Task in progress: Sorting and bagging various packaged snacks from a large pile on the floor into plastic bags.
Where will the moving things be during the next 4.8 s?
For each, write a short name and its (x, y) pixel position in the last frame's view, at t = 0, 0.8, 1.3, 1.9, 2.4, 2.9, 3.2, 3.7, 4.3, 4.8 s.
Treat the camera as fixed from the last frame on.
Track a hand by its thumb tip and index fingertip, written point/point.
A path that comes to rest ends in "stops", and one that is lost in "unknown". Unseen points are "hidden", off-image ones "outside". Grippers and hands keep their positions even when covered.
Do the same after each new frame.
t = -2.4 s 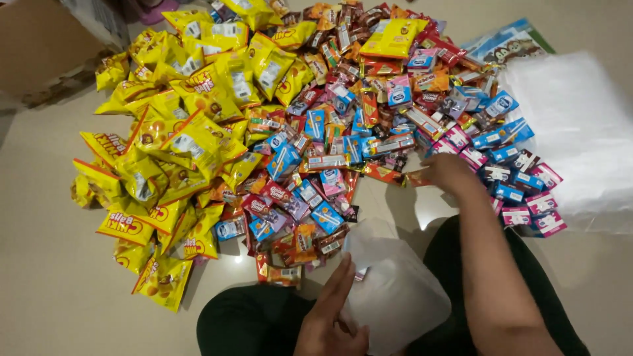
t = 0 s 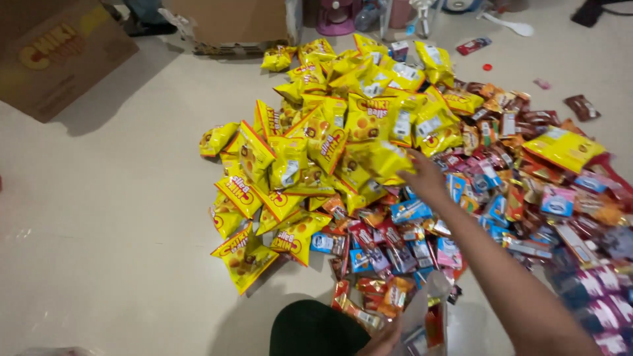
clear plastic bag: (423, 321) outside outside outside outside outside outside outside outside outside
yellow Chiki Balls packet: (384, 161) outside outside outside outside outside outside outside outside outside
small dark candy: hidden hidden hidden (477, 302) (449, 283) (534, 288) outside hidden hidden hidden
small pink candy: hidden hidden hidden hidden hidden hidden (515, 339) hidden hidden (450, 307)
left hand: (400, 313)/(401, 315) outside outside outside outside outside outside/(470, 352) outside outside outside
right hand: (398, 173)/(404, 154) outside/(513, 343) outside/(480, 347) (517, 291)/(509, 288) (441, 292)/(449, 278) (516, 290)/(516, 277) outside (449, 291)/(447, 262) (445, 294)/(437, 283) (453, 309)/(445, 295)

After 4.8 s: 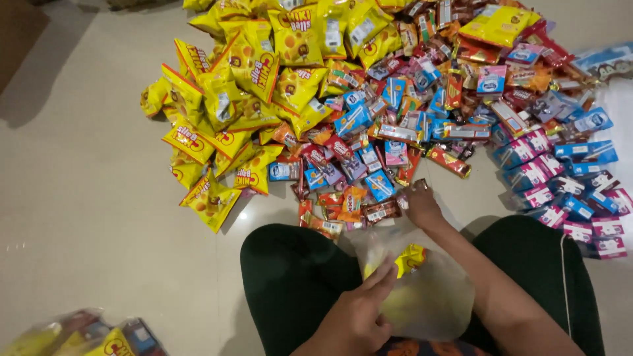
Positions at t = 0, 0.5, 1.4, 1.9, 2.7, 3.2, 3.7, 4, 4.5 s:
clear plastic bag: (415, 285) (416, 279) (414, 253) (400, 234) (398, 255) (419, 231) (426, 221) (419, 228) (403, 264)
yellow Chiki Balls packet: (405, 263) (398, 260) (392, 249) (391, 239) (391, 244) (395, 222) (386, 215) (384, 217) (385, 247)
small pink candy: (404, 202) (446, 191) hidden hidden hidden hidden hidden hidden hidden
red snack packet: hidden hidden (399, 156) (424, 260) hidden hidden hidden hidden hidden
brown wafer bar: hidden hidden hidden hidden hidden hidden (484, 100) (491, 197) hidden
left hand: (388, 324)/(404, 271) (377, 297)/(385, 243) (378, 269)/(372, 221) (377, 280)/(379, 228) (375, 293)/(379, 238) (383, 244)/(373, 223) (395, 253)/(396, 232) (390, 283)/(395, 228) (380, 279)/(374, 218)
right hand: (408, 204)/(401, 194) (446, 196)/(446, 184) (424, 166)/(422, 163) (503, 298)/(467, 251) (438, 253)/(427, 234) (470, 125)/(474, 123) (483, 105)/(488, 104) (524, 202)/(533, 180) (448, 254)/(444, 222)

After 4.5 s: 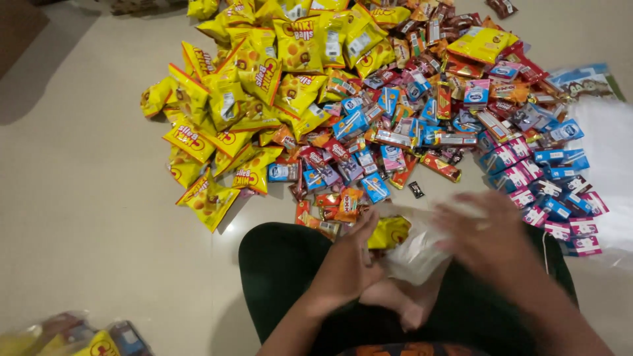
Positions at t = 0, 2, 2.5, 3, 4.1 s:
clear plastic bag: (405, 247) (74, 336) (60, 339) (80, 316) (80, 316)
yellow Chiki Balls packet: (388, 233) (83, 323) (60, 329) outside hidden
orange snack packet: (348, 204) (348, 204) (348, 204) (348, 204) (355, 193)
left hand: (382, 266)/(376, 209) outside/(66, 354) outside (188, 316)/(160, 322) (257, 296)/(255, 282)

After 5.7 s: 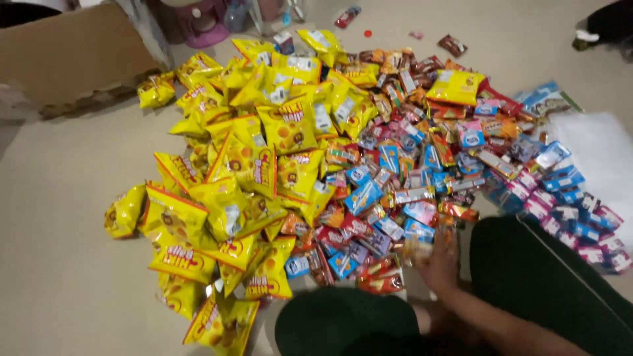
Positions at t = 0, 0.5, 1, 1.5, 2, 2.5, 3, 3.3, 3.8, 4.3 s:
clear plastic bag: hidden hidden (631, 168) (608, 170) (547, 203) (447, 251) (436, 255) (429, 251) (430, 244) (391, 241)
orange snack packet: (415, 251) (430, 214) (430, 214) (430, 214) (430, 214) (430, 214) hidden hidden hidden hidden
brown snack packet: (445, 240) (470, 245) hidden hidden hidden hidden hidden hidden hidden hidden
right hand: (410, 258)/(435, 226) (506, 207)/(530, 176) (606, 207)/(622, 197) (606, 218)/(598, 211) (521, 256)/(497, 240) (426, 296)/(411, 286) (419, 264)/(409, 253) (400, 261)/(395, 257) (400, 262)/(398, 260) (391, 224)/(395, 230)

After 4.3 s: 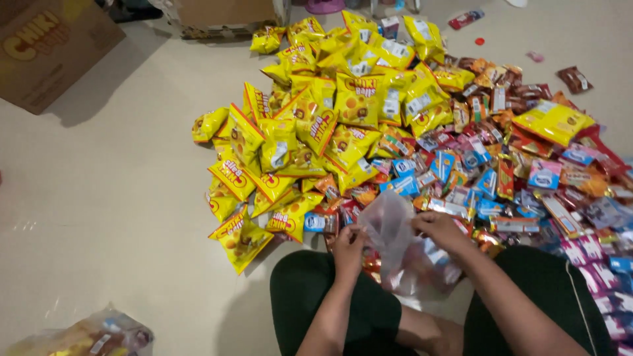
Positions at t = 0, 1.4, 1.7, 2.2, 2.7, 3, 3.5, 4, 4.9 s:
clear plastic bag: (401, 242) (427, 262) (426, 276) (394, 276) (433, 260) (445, 275) (440, 306) (431, 287) (514, 301)
yellow Chiki Balls packet: (358, 99) (454, 200) (503, 195) stops
blue milk carton: (400, 186) (400, 186) (400, 186) (393, 194) (488, 246) (465, 260) (434, 262) (432, 288) (547, 301)
left hand: (366, 231)/(365, 230) (407, 239)/(408, 243) (371, 265)/(376, 259) (357, 247)/(357, 240) (429, 245)/(427, 254) (435, 254)/(441, 265) (416, 258)/(418, 267) (403, 268)/(405, 281) (457, 273)/(452, 308)
right hand: (407, 226)/(409, 233) (487, 193)/(455, 191) (508, 196)/(519, 210) (408, 201)/(388, 181) (508, 255)/(473, 236) (466, 268)/(453, 269) (429, 287)/(442, 261) (448, 274)/(439, 259) (543, 190)/(539, 189)

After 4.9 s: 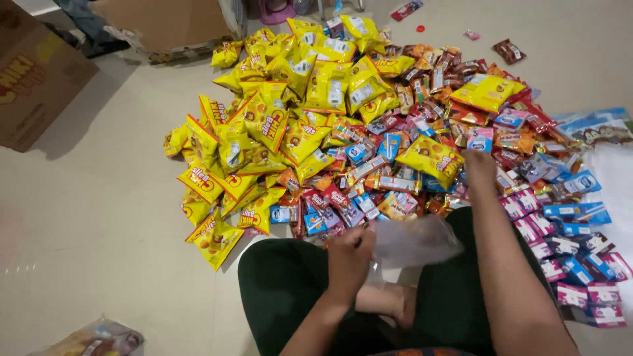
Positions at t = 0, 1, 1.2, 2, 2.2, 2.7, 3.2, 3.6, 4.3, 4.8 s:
clear plastic bag: (410, 242) (396, 306) (398, 302) (390, 288) (383, 284) (374, 251) (358, 232) (352, 224) (339, 240) (324, 246)
yellow Chiki Balls packet: (431, 160) (459, 284) (437, 288) (433, 300) (401, 291) (367, 252) (353, 240) (350, 227) (319, 235) (314, 244)
blue milk carton: (435, 237) hidden hidden hidden hidden hidden hidden (371, 260) (354, 263) (348, 269)
left hand: (371, 228)/(368, 258) (381, 297)/(381, 236) (373, 307)/(378, 254) (378, 316)/(382, 324) (366, 306)/(370, 317) (328, 240)/(326, 253) (345, 203)/(327, 182) (335, 213)/(331, 209) (313, 245)/(311, 241) (325, 258)/(324, 256)
right hand: (462, 153)/(462, 152) (474, 316)/(503, 280) (469, 316)/(479, 276) (478, 303)/(457, 298) (422, 296)/(406, 291) (422, 233)/(412, 222) (385, 195)/(378, 185) (389, 239)/(397, 226) (380, 240)/(384, 256) (338, 236)/(321, 227)

